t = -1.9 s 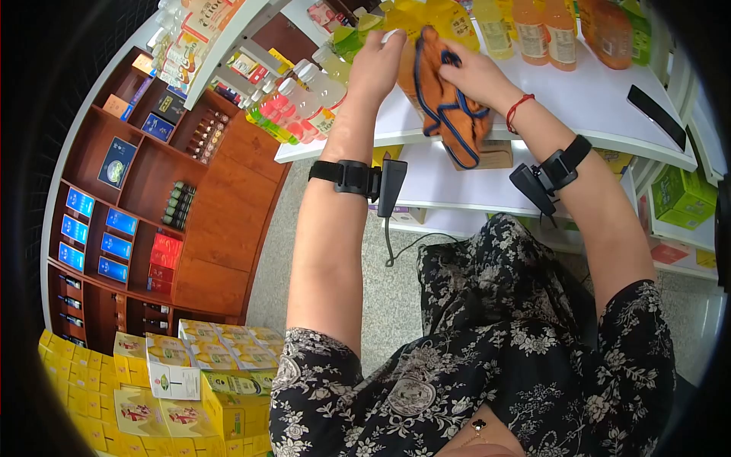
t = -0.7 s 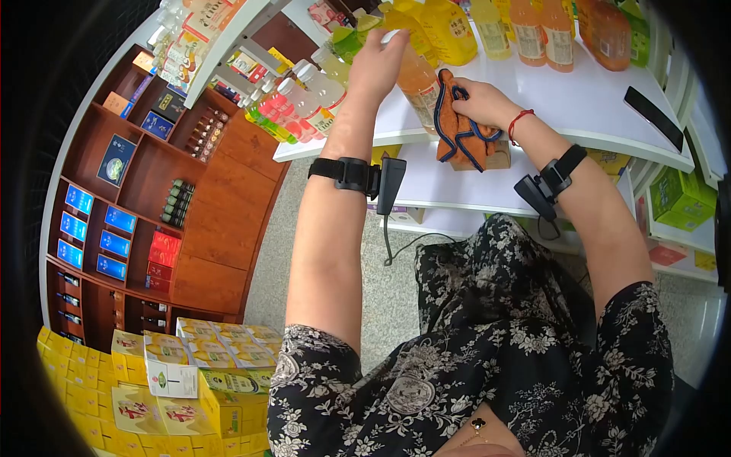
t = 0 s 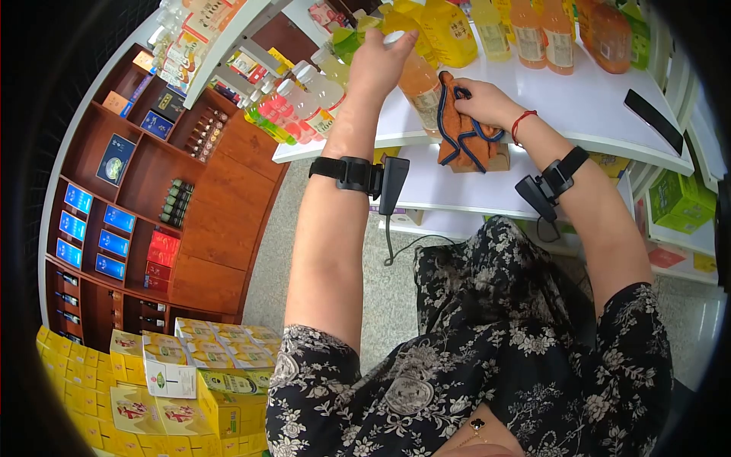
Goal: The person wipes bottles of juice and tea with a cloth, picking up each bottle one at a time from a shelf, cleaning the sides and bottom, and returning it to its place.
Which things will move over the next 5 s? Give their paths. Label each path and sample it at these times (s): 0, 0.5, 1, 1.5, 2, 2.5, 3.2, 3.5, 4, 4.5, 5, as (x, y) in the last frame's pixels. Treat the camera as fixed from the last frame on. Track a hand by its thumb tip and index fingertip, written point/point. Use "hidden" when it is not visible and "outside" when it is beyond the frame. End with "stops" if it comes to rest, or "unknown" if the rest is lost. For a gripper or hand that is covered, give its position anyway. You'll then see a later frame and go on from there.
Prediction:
orange cloth with blue trim: (466, 126) (446, 105) (443, 93) (471, 128) (474, 123) (471, 126) (474, 132) (471, 130) (475, 127) (475, 126) (443, 68)
orange juice bottle: (419, 83) (410, 77) (411, 79) (423, 87) (427, 82) (481, 23) (491, 30) stops
cloudy white C100 bottle with red-edged label: (327, 93) (327, 93) (327, 93) (327, 93) (327, 93) (327, 93) (327, 93) (327, 102) (326, 106) (397, 85) (406, 77)
left hand: (416, 35)/(381, 40) (417, 36)/(381, 42) (419, 36)/(383, 42) (414, 37)/(380, 47) (414, 42)/(386, 45) outside (479, 17)/(448, 6) (307, 68)/(277, 73) (319, 75)/(299, 86) (400, 47)/(379, 49) (428, 105)/(405, 83)
right hand: (455, 102)/(453, 83) (442, 80)/(443, 51) (435, 60)/(434, 32) (464, 106)/(459, 85) (478, 104)/(472, 83) (475, 108)/(468, 85) (474, 107)/(465, 85) (473, 107)/(465, 85) (480, 105)/(469, 85) (479, 106)/(470, 86) (428, 38)/(424, 21)

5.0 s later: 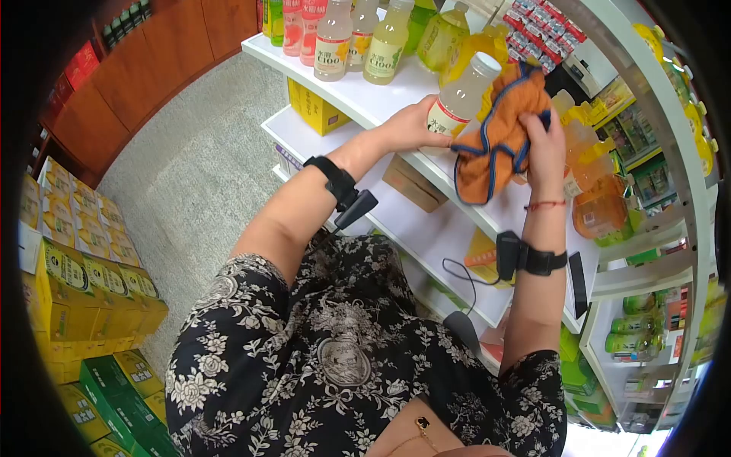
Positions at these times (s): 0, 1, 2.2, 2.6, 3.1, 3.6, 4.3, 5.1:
orange cloth with blue trim: (499, 135) (473, 138) (483, 131) (465, 160) (473, 143) (483, 132) (480, 131) (472, 138)
left hand: (454, 143)/(448, 103) (447, 147)/(441, 111) (447, 145)/(441, 115) (448, 141)/(442, 113) (446, 144)/(443, 112) (449, 152)/(445, 119) (446, 148)/(444, 117) (445, 144)/(447, 113)
right hand: (521, 112)/(527, 93) (488, 109)/(492, 97) (502, 97)/(504, 86) (473, 133)/(472, 124) (486, 117)/(490, 103) (498, 108)/(503, 95) (493, 105)/(501, 92) (483, 116)/(494, 102)

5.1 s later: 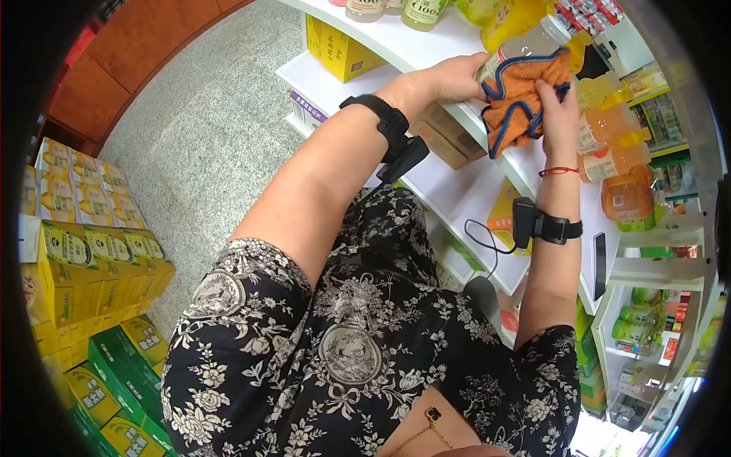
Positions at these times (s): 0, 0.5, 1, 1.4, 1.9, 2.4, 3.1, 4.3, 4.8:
orange cloth with blue trim: (523, 99) (535, 95) (511, 126) (514, 128) (511, 131) (536, 106) (514, 132) stops
cloudy white C100 bottle with red-edged label: (520, 50) (521, 49) (520, 62) (532, 71) (629, 137) (612, 180) stops
pale green C100 bottle: (424, 9) (424, 9) (424, 9) (424, 9) (424, 9) (424, 9) (424, 9) outside (493, 32)
left hand: (494, 101)/(496, 69) (494, 106)/(494, 71) (494, 101)/(492, 68) (525, 90)/(517, 62) (629, 145)/(623, 107) (604, 199)/(601, 165) (542, 60)/(537, 45) (438, 17)/outside (482, 66)/(459, 35)
right hand: (539, 78)/(548, 66) (553, 74)/(559, 62) (524, 116)/(530, 94) (529, 127)/(539, 109) (530, 128)/(541, 112) (524, 138)/(535, 112) (531, 127)/(540, 109) stops

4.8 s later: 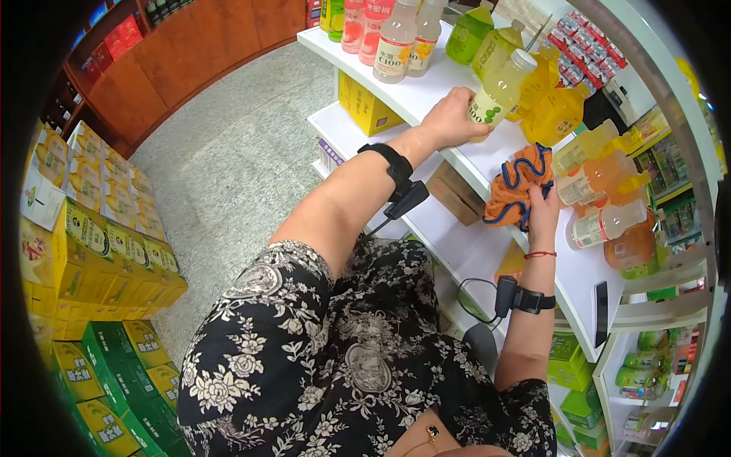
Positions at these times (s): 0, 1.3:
orange cloth with blue trim: (517, 186) (523, 132)
left hand: (488, 128)/(469, 98) (485, 147)/(489, 116)
right hand: (532, 182)/(538, 166) (545, 108)/(551, 100)

